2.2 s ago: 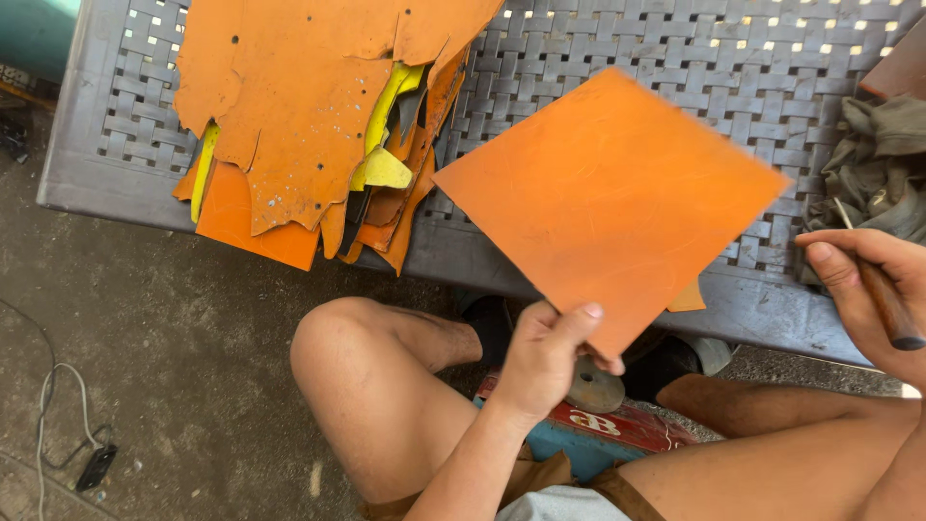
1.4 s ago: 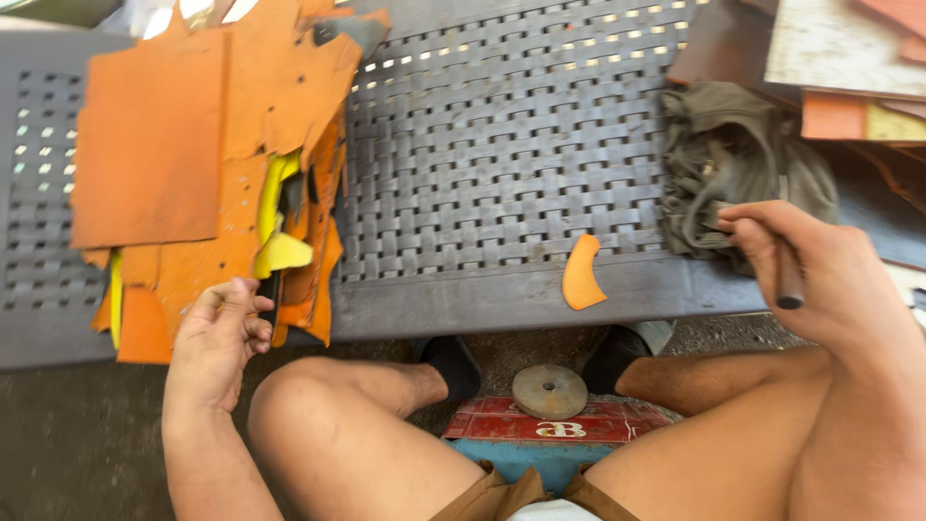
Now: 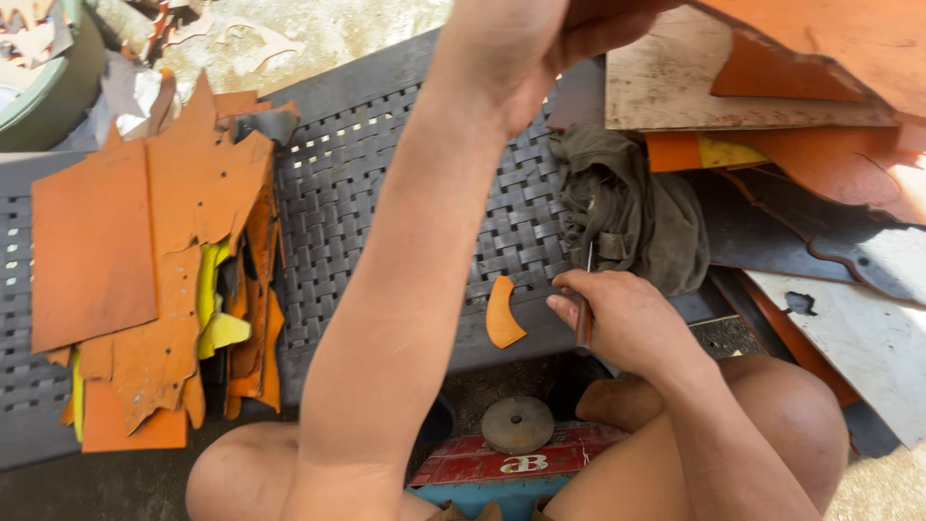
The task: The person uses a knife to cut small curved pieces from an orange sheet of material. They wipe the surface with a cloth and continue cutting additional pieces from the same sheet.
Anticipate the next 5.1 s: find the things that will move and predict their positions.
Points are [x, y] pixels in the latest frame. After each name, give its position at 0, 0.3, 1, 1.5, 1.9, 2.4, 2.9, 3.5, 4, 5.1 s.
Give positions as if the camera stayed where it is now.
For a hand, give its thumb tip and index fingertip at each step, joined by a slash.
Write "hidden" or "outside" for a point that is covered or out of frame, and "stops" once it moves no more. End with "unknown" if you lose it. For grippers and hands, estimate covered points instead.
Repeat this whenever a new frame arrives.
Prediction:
jagged orange sheet with holes: hidden [389, 108] [429, 307] [464, 295] [457, 296] [433, 278] [383, 132] [447, 280] [439, 274] [439, 274]
small curved orange template: [501, 313] [537, 300] [616, 273] [591, 263] [581, 253] [681, 172] [712, 160] [641, 206] [458, 119] [466, 132]
wooden-handled awl knife: [586, 297] [496, 337] [667, 301] [646, 295] [635, 289] [745, 273] [732, 265] [715, 256] [490, 139] [482, 113]
right hand: [547, 305]/[556, 285] [495, 358]/[491, 310] [639, 294]/[644, 273] [612, 278]/[615, 251] [600, 271]/[607, 245] [686, 205]/[676, 198] [753, 190]/[726, 213] [666, 216]/[660, 200] [483, 132]/[471, 115] [514, 159]/[502, 151]

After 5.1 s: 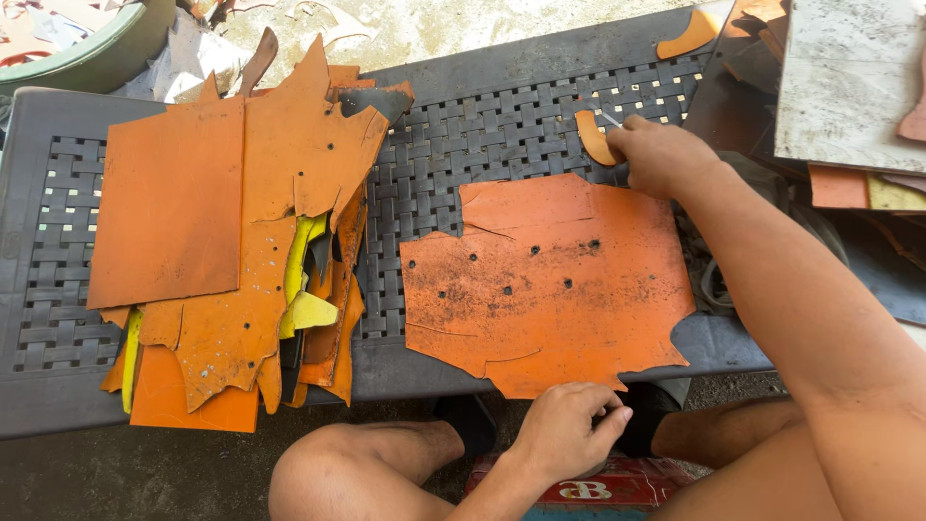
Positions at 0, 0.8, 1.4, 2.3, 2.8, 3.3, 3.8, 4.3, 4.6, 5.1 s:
wooden-handled awl knife: [613, 122] [624, 158] stops
olive-grey cloth: [767, 195] [719, 304] [464, 293] [467, 247] [508, 293] [572, 353] [604, 395] [611, 423] [431, 280] [616, 399]
left hand: [628, 416]/[617, 413] [620, 408]/[608, 368] [494, 300]/[450, 258] [499, 275]/[472, 243] [525, 324]/[504, 282] [579, 389]/[570, 334] [611, 427]/[615, 377] [600, 458]/[613, 406] [471, 310]/[439, 278] [605, 401]/[594, 367]
right hand: [639, 173]/[625, 163] [716, 318]/[710, 298] [637, 282]/[652, 242] [638, 281]/[647, 242] [640, 281]/[649, 246] [637, 276]/[646, 242] [645, 282]/[653, 244] [648, 287]/[656, 249] [644, 286]/[652, 247] [688, 275]/[697, 244]

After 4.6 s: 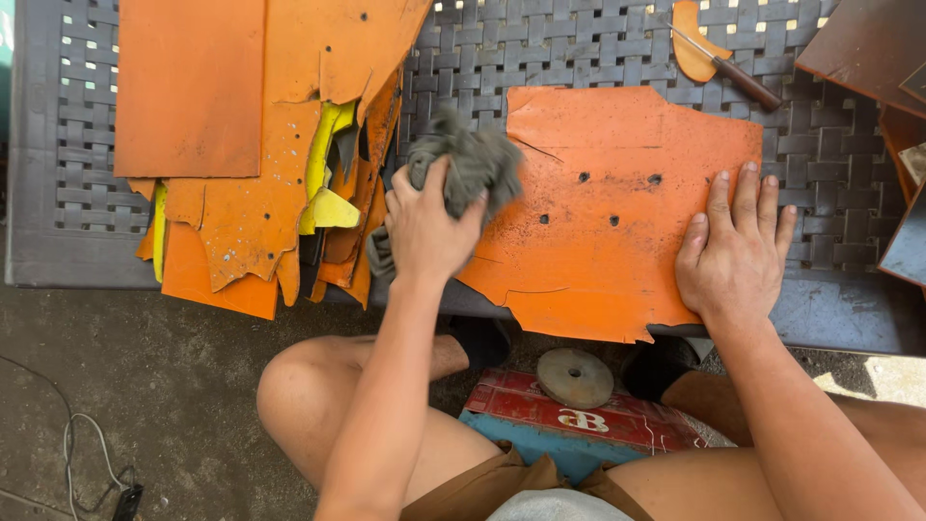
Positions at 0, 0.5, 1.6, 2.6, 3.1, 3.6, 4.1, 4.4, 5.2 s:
olive-grey cloth: [456, 177] [638, 337] [555, 241] [761, 201] [698, 192] [569, 165] [559, 217] [761, 197] [752, 208]
left hand: [495, 217]/[465, 175] [625, 339]/[620, 300] [477, 216]/[463, 174] [479, 248]/[464, 199] [476, 249]/[464, 199] [475, 249]/[464, 198] [477, 246]/[462, 195] [476, 246]/[464, 195] [478, 226]/[469, 181]
right hand: [700, 219]/[724, 174] [762, 214]/[785, 178] [547, 237]/[539, 195] [720, 174]/[735, 138] [640, 166]/[649, 130] [550, 155]/[550, 118] [506, 206]/[500, 167] [719, 170]/[739, 133] [763, 166]/[789, 132]

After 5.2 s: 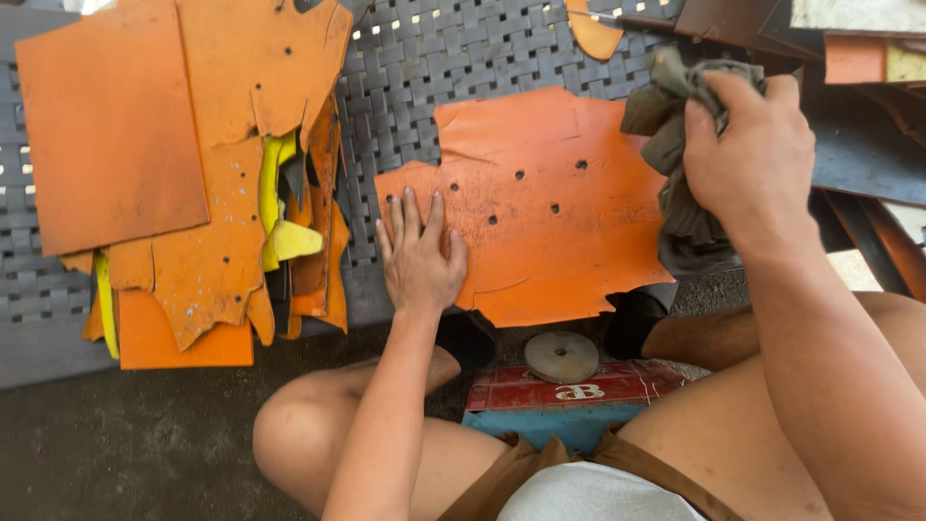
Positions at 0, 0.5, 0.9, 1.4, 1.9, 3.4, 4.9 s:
olive-grey cloth: [692, 159] [562, 259] [650, 220] [522, 217] [477, 270] [462, 268] [554, 194]
left hand: [454, 235]/[436, 195] [446, 233]/[433, 195] [456, 222]/[436, 192] [591, 260]/[561, 216] [527, 301]/[514, 286] [449, 252]/[431, 216] [591, 191]/[594, 177]
right hand: [691, 121]/[703, 89] [578, 263]/[580, 225] [670, 178]/[682, 153] [618, 210]/[624, 165] [632, 207]/[627, 170] [628, 207]/[624, 174] [625, 216]/[630, 174]

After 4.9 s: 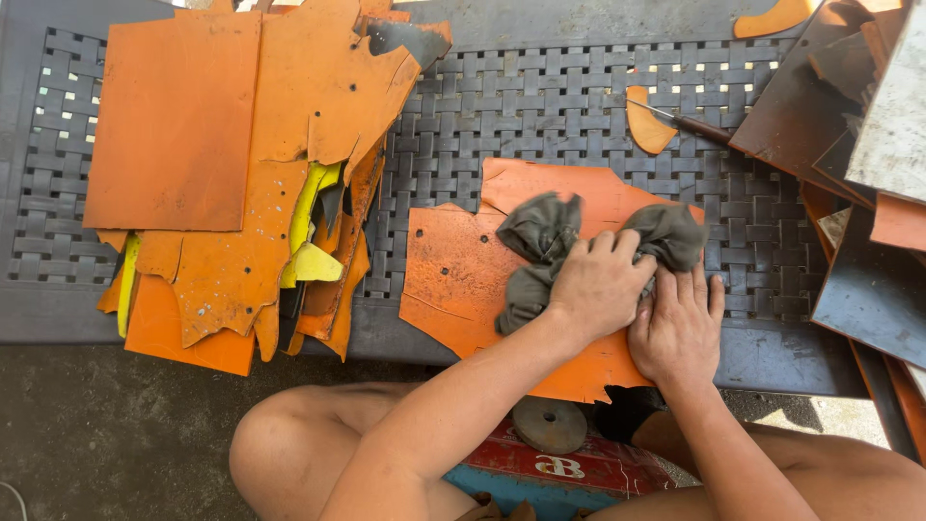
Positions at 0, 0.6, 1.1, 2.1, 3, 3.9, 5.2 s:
jagged orange sheet with holes: [554, 279] [554, 279] [554, 279] [554, 279] [522, 352] [553, 313] [577, 334]
small curved orange template: [645, 123] [645, 123] [645, 123] [645, 123] [645, 123] [619, 109] [455, 269]
wooden-handled awl knife: [686, 123] [686, 123] [686, 123] [686, 123] [686, 123] [685, 97] [651, 275]
olive-grey cloth: [579, 253] [598, 264] [577, 232] [740, 273] [782, 253] stops
left hand: [615, 265]/[620, 252] [502, 218]/[489, 190] [482, 296]/[458, 232] [495, 316]/[461, 248] [542, 418]/[497, 352] [543, 389]/[522, 302] [484, 282]/[453, 282]
right hand: [645, 296]/[658, 257] [622, 297]/[676, 235] [551, 255]/[556, 209] [718, 269]/[721, 246] [586, 320]/[615, 269] [617, 141]/[644, 113] [662, 287]/[658, 230]

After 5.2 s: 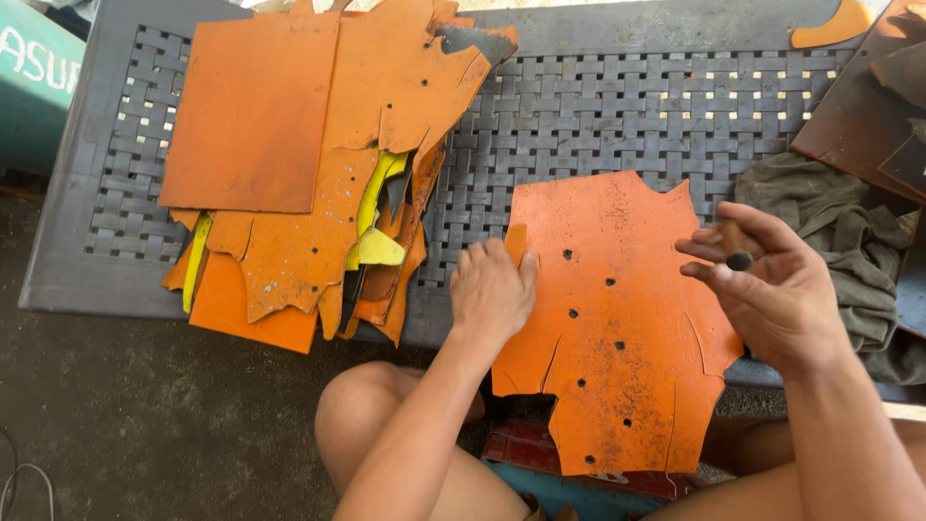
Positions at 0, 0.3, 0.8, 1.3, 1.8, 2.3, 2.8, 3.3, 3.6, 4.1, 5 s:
small curved orange template: [517, 242] [532, 230] [515, 216] [511, 197] [506, 188] [506, 190] [503, 191] [505, 194] [508, 186] [513, 193] [519, 191]
wooden-handled awl knife: [734, 243] [638, 277] [634, 238] [613, 209] [538, 192] [537, 195] [537, 198] [539, 200] [537, 204] [618, 177] [574, 158]
left hand: [533, 261]/[498, 261] [527, 252]/[507, 237] [512, 257]/[525, 205] [518, 250]/[522, 199] [519, 243]/[521, 202] [518, 242]/[520, 203] [507, 228]/[520, 204] [512, 228]/[522, 204] [519, 231]/[525, 206] [519, 224]/[522, 198] [521, 221]/[526, 193]
right hand: [724, 264]/[723, 213] [663, 272]/[657, 251] [659, 231]/[637, 212] [610, 211]/[605, 201] [523, 249]/[534, 221] [523, 249]/[534, 225] [522, 251]/[535, 225] [523, 252]/[537, 227] [534, 256]/[538, 224] [614, 177]/[605, 187] [577, 169]/[560, 185]

